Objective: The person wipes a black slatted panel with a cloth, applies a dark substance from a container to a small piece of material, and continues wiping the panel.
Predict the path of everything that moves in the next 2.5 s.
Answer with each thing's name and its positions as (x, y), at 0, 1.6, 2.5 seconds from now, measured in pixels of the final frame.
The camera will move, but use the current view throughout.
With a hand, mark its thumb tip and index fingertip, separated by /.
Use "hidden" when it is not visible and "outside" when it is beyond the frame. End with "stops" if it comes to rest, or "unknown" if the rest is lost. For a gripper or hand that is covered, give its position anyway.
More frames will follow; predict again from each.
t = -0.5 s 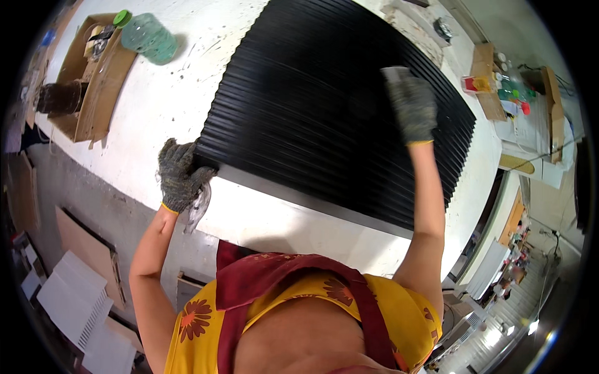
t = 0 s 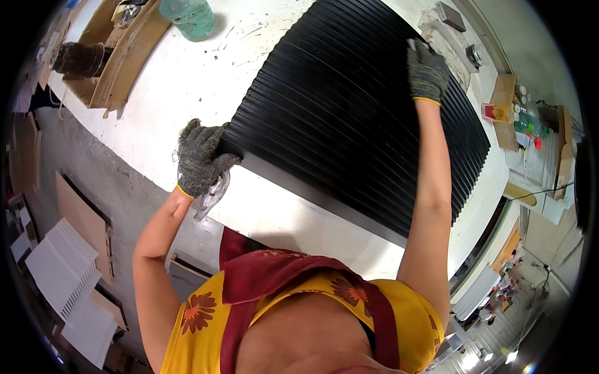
small grey wiping cloth: (413, 47) (265, 106) (387, 46)
left hand: (236, 161)/(228, 128) (226, 155)/(218, 132) (215, 153)/(208, 132)
right hand: (403, 46)/(404, 41) (287, 111)/(281, 100) (386, 57)/(383, 55)

